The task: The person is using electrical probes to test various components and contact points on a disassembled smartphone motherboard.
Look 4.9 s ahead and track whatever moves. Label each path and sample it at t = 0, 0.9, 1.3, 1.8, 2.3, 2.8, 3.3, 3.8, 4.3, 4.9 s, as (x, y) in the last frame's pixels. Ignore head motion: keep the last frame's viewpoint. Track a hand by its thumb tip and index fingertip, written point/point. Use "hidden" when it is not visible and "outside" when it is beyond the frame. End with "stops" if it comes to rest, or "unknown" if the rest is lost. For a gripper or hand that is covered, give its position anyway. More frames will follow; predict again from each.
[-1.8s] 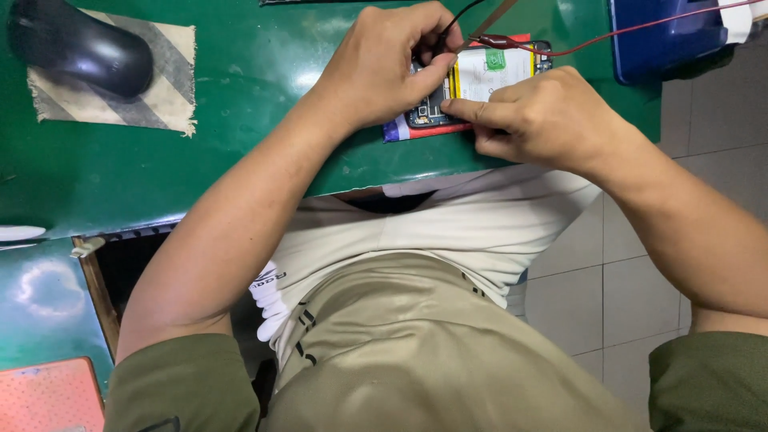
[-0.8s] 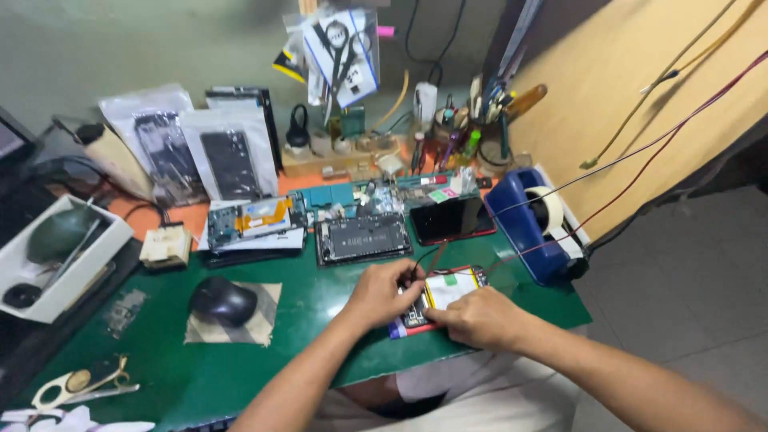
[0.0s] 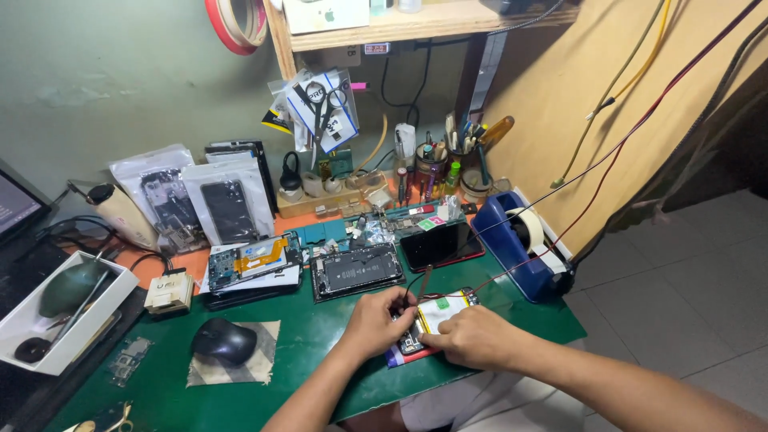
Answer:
black probe lead: (412, 283) (412, 283) (410, 283) (410, 286) (405, 281) (403, 281) (402, 281) (402, 288) (411, 299) (421, 297)
left hand: (413, 312)/(414, 306) (412, 311)/(414, 307) (412, 311)/(413, 307) (411, 312)/(412, 308) (409, 309)/(410, 301) (407, 302)/(406, 293) (403, 299)/(401, 295) (401, 299)/(400, 292) (408, 302)/(408, 297) (413, 302)/(413, 293)
right hand: (446, 350)/(423, 337) (436, 345)/(424, 335) (441, 350)/(424, 339) (425, 297)/(429, 284) (418, 290)/(419, 290) (419, 286)/(426, 291) (420, 283)/(428, 289) (424, 294)/(427, 288) (421, 290)/(420, 291) (419, 285)/(418, 286)

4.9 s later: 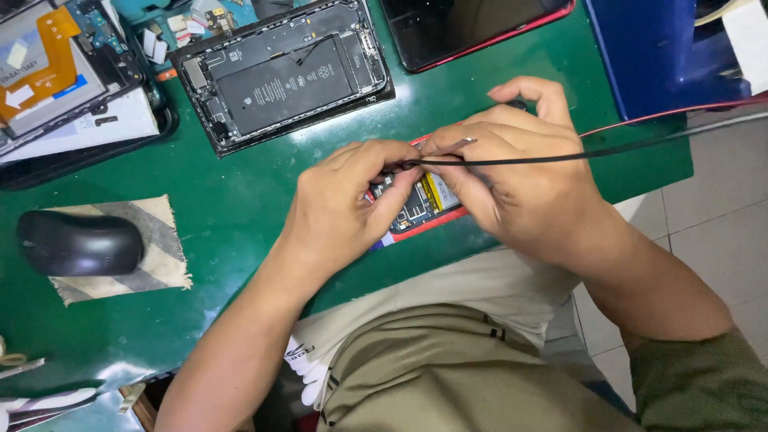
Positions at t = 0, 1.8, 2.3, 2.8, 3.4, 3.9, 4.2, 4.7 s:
metal tweezers: (446, 150) hidden hidden hidden (447, 129) (441, 138) (441, 145) (441, 148)
black probe lead: (432, 163) hidden hidden hidden (432, 135) (418, 141) (422, 145) (425, 148)
red alligator clip lead: hidden hidden hidden hidden (453, 155) (452, 160) (455, 166) (452, 171)
left hand: (413, 171)/(415, 157) (411, 185)/(403, 179) unknown
right hand: (430, 153)/(430, 156) (475, 235)/(424, 220) (486, 210)/(431, 200) (445, 220)/(418, 233) (447, 247)/(427, 226) (444, 253)/(425, 233) (446, 256)/(425, 237) (452, 244)/(431, 231)

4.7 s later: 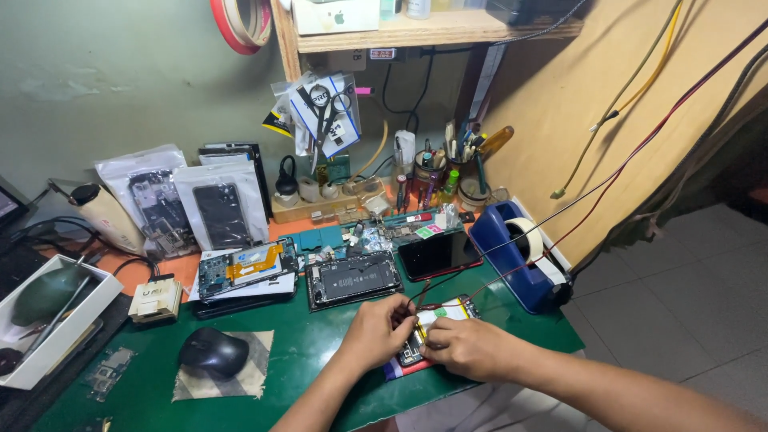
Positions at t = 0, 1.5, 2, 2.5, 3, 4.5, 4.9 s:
right hand: (435, 354)/(423, 349) (444, 354)/(424, 349) (440, 355)/(423, 349) (437, 352)/(422, 350) (425, 362)/(417, 353) (438, 363)/(418, 355) (427, 300)/(430, 276)

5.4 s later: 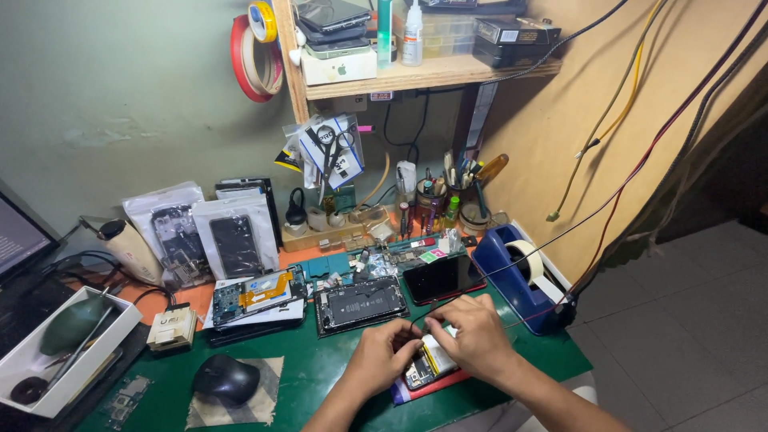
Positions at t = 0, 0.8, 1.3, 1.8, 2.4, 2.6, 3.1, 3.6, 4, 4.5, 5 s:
metal tweezers: hidden (491, 342) (485, 340) (479, 338) (479, 343) (474, 343) (458, 334) (462, 334) (461, 339) stops
black probe lead: (418, 318) (405, 316) (418, 344) (421, 343) (419, 340) (416, 339) (393, 308) (419, 317) stops
red alligator clip lead: hidden hidden (470, 329) hidden hidden hidden (451, 317) (453, 318) (452, 322) stops
opened smartphone with white and yellow battery: (436, 358) (423, 318) (430, 326) (435, 332) (440, 337) (441, 341) (448, 349) stops
left hand: (419, 343)/(419, 338) (415, 351)/(397, 333) (422, 377)/(404, 335) (418, 375)/(403, 334) (411, 367)/(401, 337) (413, 376)/(400, 337) (388, 304)/(397, 317) (410, 320)/(413, 316) stops
right hand: (429, 322)/(432, 321) (492, 339)/(502, 340) (485, 339)/(500, 341) (479, 336)/(490, 337) (476, 341)/(487, 342) (471, 343)/(482, 342) (457, 331)/(463, 335) (457, 335)/(465, 336) (454, 335)/(457, 341) stops

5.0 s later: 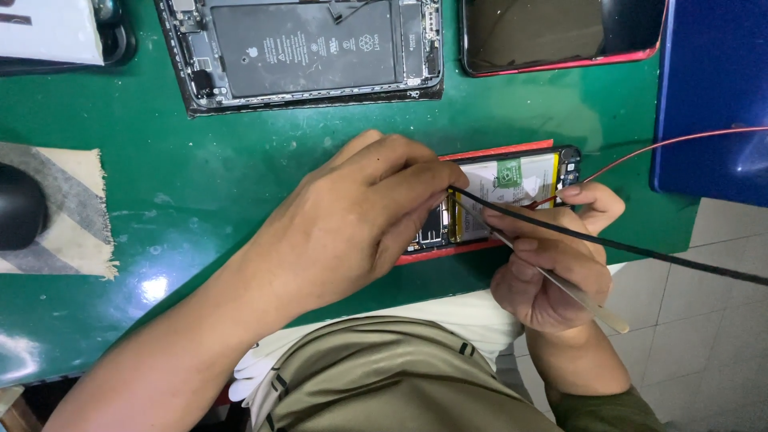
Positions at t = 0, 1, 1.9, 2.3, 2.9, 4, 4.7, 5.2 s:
metal tweezers: (539, 266) (537, 268) hidden hidden hidden (534, 196) (503, 197) (512, 198)
black probe lead: (473, 198) (474, 201) (513, 231) (510, 241) (502, 227) (485, 200) (478, 194) (486, 194)
red alligator clip lead: (530, 205) (530, 206) hidden hidden hidden (516, 228) stops
left hand: (431, 195)/(461, 179) (431, 193)/(460, 181) (455, 234)/(478, 209) (462, 265)/(474, 241) (468, 257)/(471, 246) (462, 226)/(469, 219) (463, 217)/(463, 217) (464, 219)/(465, 215)
right hand: (524, 257)/(526, 258) (522, 256)/(522, 259) (518, 258)/(509, 255) (521, 285)/(503, 259) (535, 319)/(570, 301) (499, 287)/(505, 288) (490, 296)/(486, 282) (488, 303)/(486, 286)

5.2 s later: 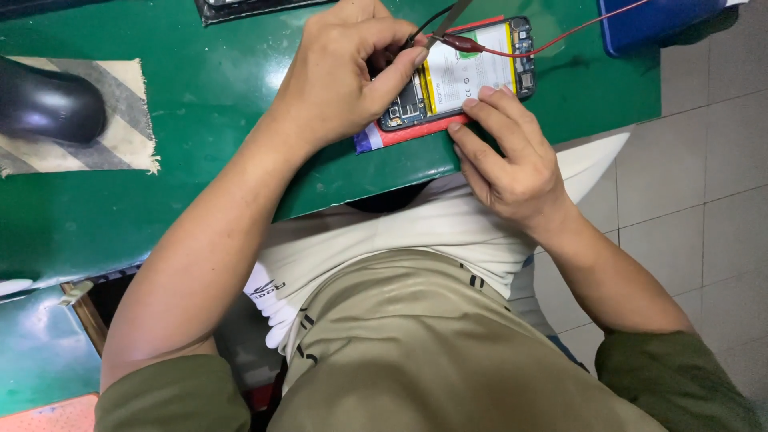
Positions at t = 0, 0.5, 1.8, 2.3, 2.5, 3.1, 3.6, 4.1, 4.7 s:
metal tweezers: (451, 19) (460, 5) hidden outside outside outside outside outside outside
black probe lead: (430, 20) (427, 22) hidden outside outside (440, 3) stops
red alligator clip lead: (462, 43) (462, 43) (477, 36) (471, 26) (470, 25) (470, 33) stops
left hand: (419, 51)/(418, 48) (420, 49)/(419, 51) (424, 46)/(395, 66) (425, 37)/(393, 66) (424, 40)/(418, 52) (425, 50)/(425, 52) stops
right hand: (460, 146)/(455, 128) (459, 134)/(451, 121) (467, 125)/(425, 113) (449, 128)/(418, 117) (454, 128)/(420, 116) (457, 131)/(421, 125) stops

